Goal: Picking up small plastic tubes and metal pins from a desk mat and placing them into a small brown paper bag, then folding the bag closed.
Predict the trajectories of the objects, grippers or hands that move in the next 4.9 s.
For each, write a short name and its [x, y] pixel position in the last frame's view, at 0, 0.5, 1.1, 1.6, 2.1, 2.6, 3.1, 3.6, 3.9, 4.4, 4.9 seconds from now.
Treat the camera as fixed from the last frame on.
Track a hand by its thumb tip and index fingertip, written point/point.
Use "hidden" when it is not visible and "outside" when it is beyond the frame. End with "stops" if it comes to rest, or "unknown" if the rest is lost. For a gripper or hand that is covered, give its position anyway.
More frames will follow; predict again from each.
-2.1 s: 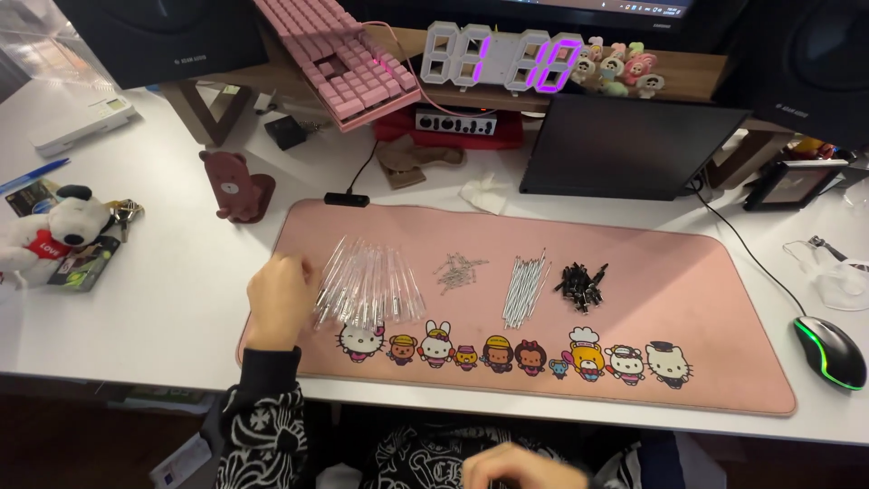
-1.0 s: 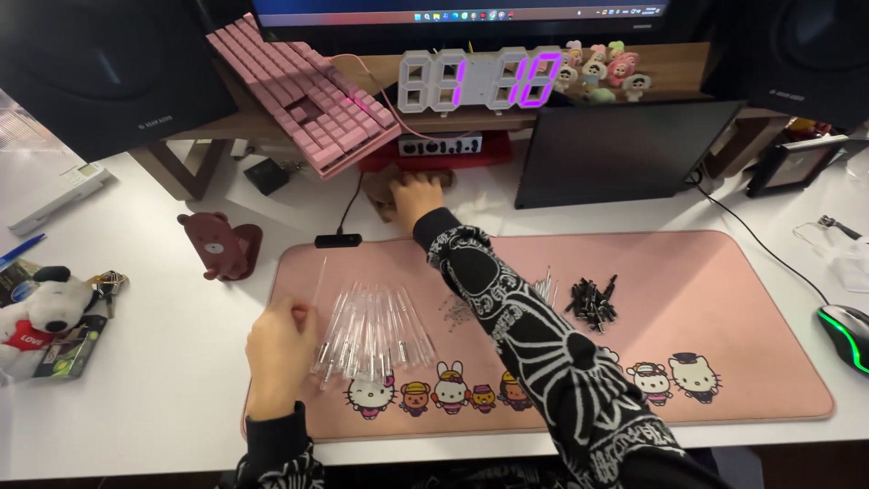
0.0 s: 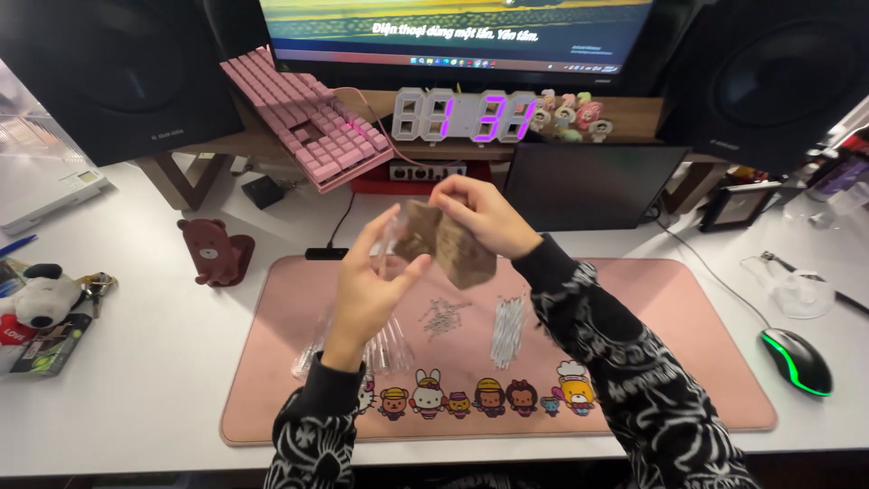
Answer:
brown printed cloth: [445, 244] [512, 321] [514, 331] [504, 317] [512, 331] [499, 342] [500, 365] [508, 344] [503, 335] [508, 360] [538, 346]
clear plastic pen barrel: [390, 242] [416, 290] hidden hidden hidden [433, 333] [446, 349] [462, 311] [470, 318] [482, 330] [495, 341]
left hand: [431, 260]/[403, 209] [448, 307]/[459, 303] [498, 305]/[505, 289] [499, 301]/[509, 282] [491, 298]/[498, 291] [478, 311]/[498, 322] [503, 324]/[491, 343] [482, 314]/[465, 292] [476, 317]/[477, 307] [487, 331]/[492, 337] [492, 352]/[493, 348]
right hand: [437, 196]/[429, 202] [531, 310]/[508, 267] [516, 307]/[523, 303] [519, 341]/[528, 320] [539, 286]/[542, 319] [519, 294]/[518, 291] [523, 297]/[519, 291] [509, 299]/[508, 294] [506, 292]/[499, 290] [497, 330]/[494, 314] [495, 320]/[491, 310]

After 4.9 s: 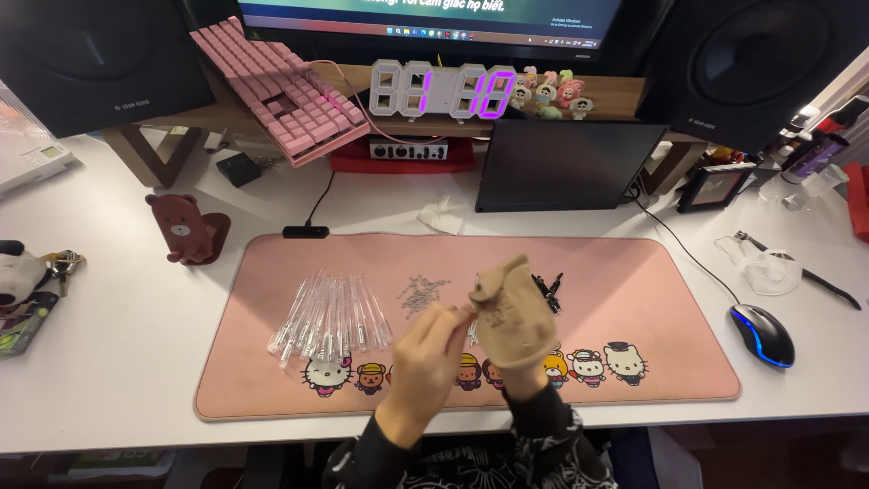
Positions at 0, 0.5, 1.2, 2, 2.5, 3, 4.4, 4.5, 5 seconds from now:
brown printed cloth: [513, 312] [494, 318] [509, 308] [492, 327] [499, 330] [503, 325] [506, 335] [486, 343] [479, 338]
clear plastic pen barrel: [472, 310] [462, 309] [473, 304] [461, 313] [446, 320] [397, 298] [469, 331] [468, 318] [472, 311]
left hand: [469, 320]/[470, 316] [464, 320]/[463, 322] [468, 312]/[469, 312] [451, 319]/[453, 323] [438, 317]/[438, 327] [411, 297]/[424, 302] [463, 343]/[462, 344] [458, 338]/[457, 342] [452, 335]/[458, 323]
right hand: [473, 290]/[470, 281] [465, 291]/[464, 284] [470, 280]/[472, 278] [471, 294]/[474, 297] [473, 297]/[476, 303] [480, 301]/[483, 311] [483, 297]/[476, 310] [478, 307]/[472, 319] [476, 305]/[473, 317]

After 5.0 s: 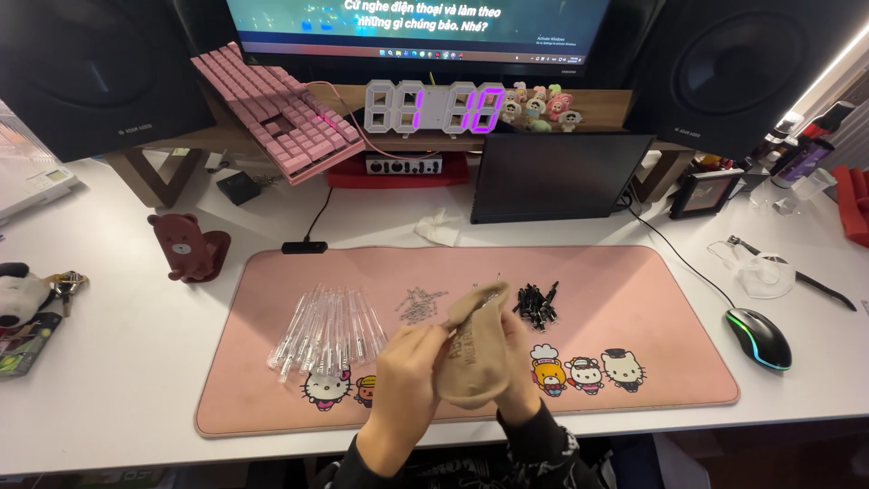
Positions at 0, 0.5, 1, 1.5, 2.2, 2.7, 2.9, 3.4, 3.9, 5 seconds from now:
brown printed cloth: [475, 346] [487, 334] [477, 340] [501, 331] [476, 348] [494, 350] [503, 341] [501, 339] [505, 337] [491, 282]
clear plastic pen barrel: [467, 319] [465, 322] [470, 311] [466, 335] [470, 316] [477, 330] [468, 341] [449, 355] [450, 348] [443, 270]
left hand: [448, 344]/[454, 331] [450, 344]/[458, 323] [450, 349]/[456, 338] [452, 352]/[457, 337] [445, 353]/[458, 336] [456, 355]/[462, 346] [460, 359]/[459, 348] [453, 357]/[461, 348] [459, 350]/[469, 344] [442, 269]/[444, 262]
right hand: [471, 314]/[469, 326] [486, 308]/[475, 308] [485, 311]/[469, 326] [491, 309]/[478, 329] [508, 306]/[478, 316] [518, 299]/[488, 306] [523, 289]/[493, 294] [526, 300]/[494, 301] [530, 301]/[497, 299] [494, 255]/[492, 245]

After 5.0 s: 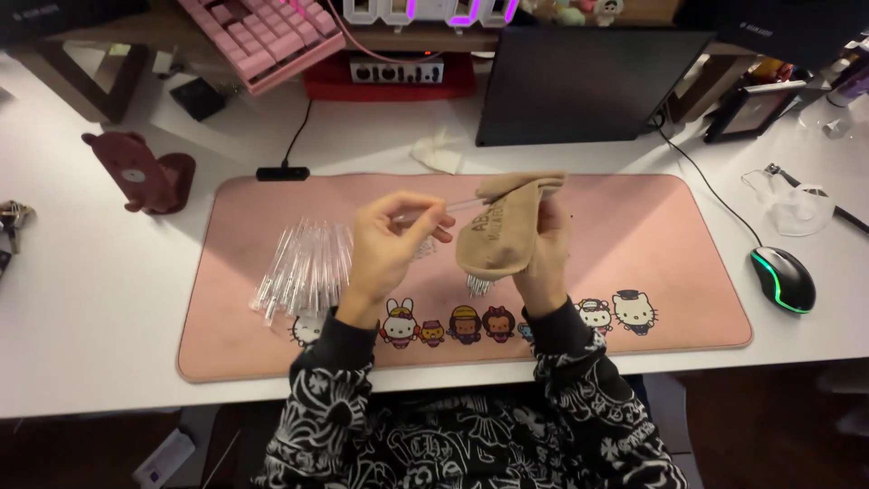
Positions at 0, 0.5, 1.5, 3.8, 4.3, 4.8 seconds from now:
brown printed cloth: [502, 224] [487, 238] [447, 173] stops
clear plastic pen barrel: [445, 209] [421, 216] [223, 203] hidden hidden hidden
left hand: [444, 208]/[446, 200] [441, 218]/[449, 204] [291, 222]/[293, 203] unknown
right hand: [508, 192]/[505, 178] [494, 204]/[487, 189] [470, 174]/[470, 149] unknown

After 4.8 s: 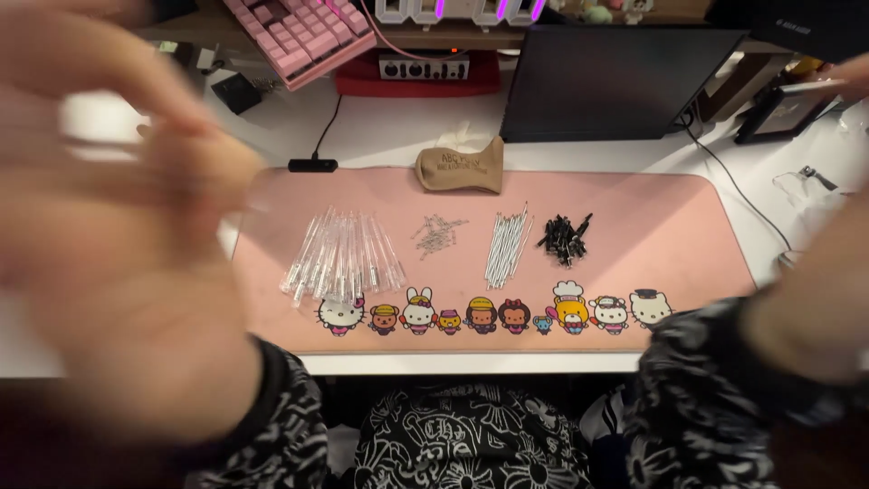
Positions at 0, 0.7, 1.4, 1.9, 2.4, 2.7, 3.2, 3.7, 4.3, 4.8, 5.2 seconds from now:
clear plastic pen barrel: hidden [448, 181] [385, 156] [400, 157] [400, 159] [397, 159] [436, 179] [456, 182] [432, 183] [433, 183] [402, 163]
small metal spring: hidden hidden hidden hidden hidden [463, 216] [472, 200] [477, 204] [467, 208] [470, 203] [482, 192]
left hand: [221, 151]/[171, 47] [471, 195]/[467, 173] [378, 169]/[396, 170] [390, 171]/[408, 170] [392, 172]/[409, 171] [388, 172]/[408, 171] [463, 205]/[454, 201] [482, 206]/[480, 202] [464, 204]/[465, 200] [467, 203]/[467, 202] [404, 172]/[423, 171]

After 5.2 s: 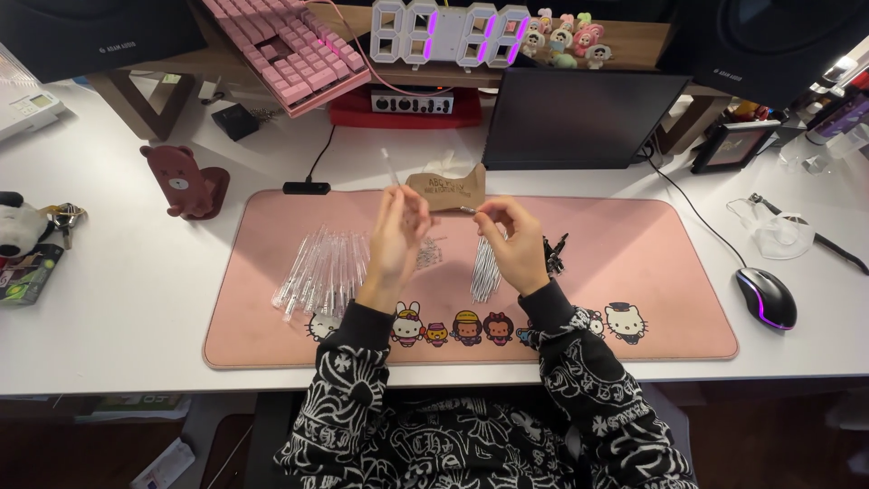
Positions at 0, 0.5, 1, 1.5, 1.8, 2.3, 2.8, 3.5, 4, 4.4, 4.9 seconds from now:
clear plastic pen barrel: [396, 183] [417, 193] [417, 194] [422, 198] [425, 198] [428, 200] [436, 204] [440, 208] stops
left hand: [398, 192]/[415, 191] [406, 190]/[412, 181] [418, 197]/[418, 183] [422, 199]/[424, 186] [424, 199]/[425, 187] [427, 200]/[428, 189] [437, 204]/[438, 194] [446, 207]/[446, 200] stops
right hand: [477, 214]/[477, 211] [484, 210]/[482, 208] [489, 205]/[492, 199] [488, 205]/[490, 199] [486, 208]/[488, 202] [485, 207]/[486, 202] [489, 207]/[485, 200] [490, 207]/[488, 199] stops

